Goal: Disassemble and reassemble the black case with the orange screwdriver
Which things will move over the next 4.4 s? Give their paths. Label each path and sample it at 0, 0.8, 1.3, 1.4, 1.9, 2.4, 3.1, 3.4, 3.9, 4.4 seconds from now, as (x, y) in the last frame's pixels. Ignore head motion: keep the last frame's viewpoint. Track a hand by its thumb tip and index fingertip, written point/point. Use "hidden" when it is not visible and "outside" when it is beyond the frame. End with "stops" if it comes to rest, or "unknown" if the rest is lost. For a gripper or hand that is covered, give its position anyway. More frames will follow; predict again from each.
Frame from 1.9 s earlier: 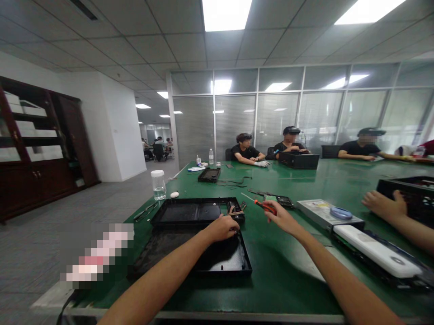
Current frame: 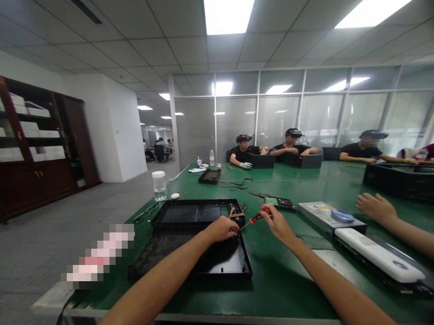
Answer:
orange and black screwdriver: (254, 219) (253, 221) (252, 222) (252, 222) (250, 222) (237, 214) (239, 214) (239, 216) (276, 200) (256, 295)
left hand: (237, 236)/(240, 234) (236, 235)/(238, 236) (236, 236)/(239, 235) (236, 235)/(239, 235) (236, 236)/(239, 235) (235, 236)/(239, 231) (235, 236)/(239, 232) (234, 236)/(238, 232) (237, 240)/(240, 241) (232, 220)/(231, 209)
right hand: (262, 213)/(261, 210) (260, 216)/(258, 213) (259, 218)/(257, 214) (259, 218)/(257, 213) (255, 214)/(257, 216) (229, 200)/(235, 203) (233, 200)/(242, 202) (235, 202)/(246, 208) (282, 205)/(278, 209) (252, 280)/(248, 271)

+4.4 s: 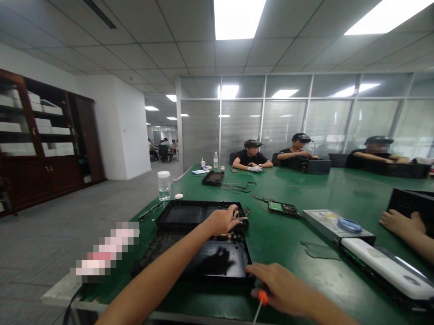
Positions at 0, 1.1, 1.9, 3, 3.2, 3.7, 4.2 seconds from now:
orange and black screwdriver: (262, 298) hidden (263, 225) (264, 222) stops
black case half with ribbon cables: (203, 215) (212, 242) (206, 249) (202, 254) stops
black case half with small circuit board: (195, 255) hidden (216, 216) stops
left hand: (238, 222)/(237, 212) (214, 276)/(218, 268) (216, 229)/(215, 224) (240, 235)/(242, 239) (242, 234)/(246, 235) (245, 235)/(249, 236) (244, 237)/(248, 239)

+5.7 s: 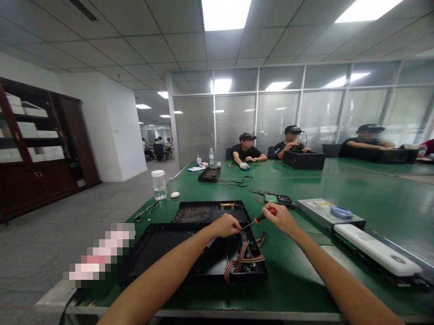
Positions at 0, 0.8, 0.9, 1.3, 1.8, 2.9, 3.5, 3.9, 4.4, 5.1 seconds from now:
orange and black screwdriver: (258, 219) (236, 211) (238, 213) (240, 211) (241, 212) (272, 208) (268, 305) (273, 298) (269, 253) (265, 216)
black case half with ribbon cables: (197, 252) (197, 252) (197, 252) (197, 252) (197, 252) (197, 252) (195, 254) (200, 255) (199, 233) (198, 212)
black case half with small circuit board: (211, 213) (211, 213) (211, 213) (211, 213) (211, 213) (211, 213) (210, 213) (210, 212) (203, 222) (201, 248)
left hand: (240, 233)/(243, 232) (238, 233)/(240, 232) (238, 233)/(240, 232) (237, 233)/(240, 232) (237, 233)/(240, 232) (221, 244)/(219, 241) (215, 222)/(214, 216) (209, 222)/(213, 221) (204, 243)/(207, 238) (233, 245)/(235, 237)
right hand: (264, 211)/(265, 214) (229, 197)/(236, 199) (230, 196)/(240, 199) (235, 194)/(242, 196) (236, 196)/(244, 198) (260, 211)/(264, 214) (260, 290)/(261, 287) (268, 281)/(270, 282) (243, 226)/(237, 221) (258, 216)/(256, 217)

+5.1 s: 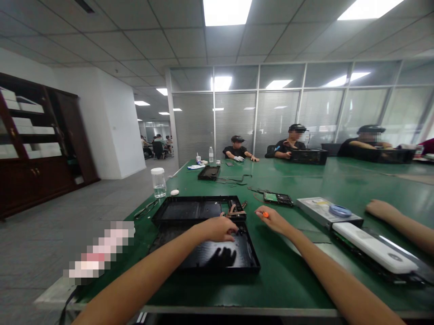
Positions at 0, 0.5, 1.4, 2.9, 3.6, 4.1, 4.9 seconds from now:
orange and black screwdriver: (265, 215) (265, 217) (266, 216) (260, 215) (247, 215) (245, 214) (268, 216)
left hand: (233, 243)/(235, 236) (242, 235)/(241, 237) (246, 231)/(244, 232) (244, 233)/(244, 230) stops
right hand: (258, 215)/(256, 216) (258, 216)/(256, 220) (257, 216)/(258, 222) (265, 205)/(264, 208) (243, 204)/(251, 205) (241, 204)/(248, 200) (271, 200)/(273, 210)

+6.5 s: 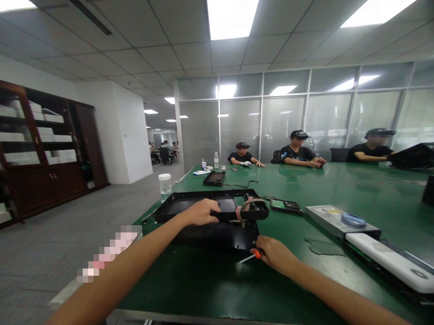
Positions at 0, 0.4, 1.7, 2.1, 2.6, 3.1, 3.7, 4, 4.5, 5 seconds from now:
orange and black screwdriver: (256, 254) hidden (256, 227) (256, 226) (264, 221) (267, 218) (267, 214) (268, 210) (264, 208) (266, 228)
black case half with ribbon cables: (212, 207) (212, 245) (203, 255) stops
black case half with small circuit board: (212, 236) hidden (212, 217) stops
left hand: (219, 223)/(220, 218) (213, 275)/(213, 273) (225, 234)/(224, 235) (242, 229)/(243, 228) (244, 235)/(247, 235) (246, 235)/(248, 236) (246, 235)/(248, 236) (245, 235)/(247, 236) (243, 238)/(246, 238) (242, 237)/(247, 237)

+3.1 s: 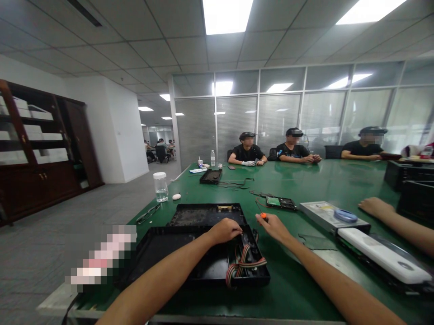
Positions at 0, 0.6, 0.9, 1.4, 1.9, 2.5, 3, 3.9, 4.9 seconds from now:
orange and black screwdriver: (263, 216) (263, 212) (264, 207) (260, 207) (262, 226) (260, 225) (249, 225) (243, 219) (266, 200)
left hand: (242, 233)/(244, 235) (242, 234)/(244, 234) (241, 233)/(243, 235) (238, 236)/(242, 236) (237, 236)/(243, 235) (238, 236)/(244, 236) (239, 236)/(243, 236) (237, 236)/(242, 236) (233, 232)/(235, 234)
right hand: (257, 216)/(262, 226) (264, 220)/(262, 212) (263, 218)/(266, 210) (262, 217)/(265, 213) (264, 219)/(267, 223) (263, 221)/(266, 224) (248, 221)/(252, 220) (243, 208)/(246, 207) (265, 214)/(267, 211)

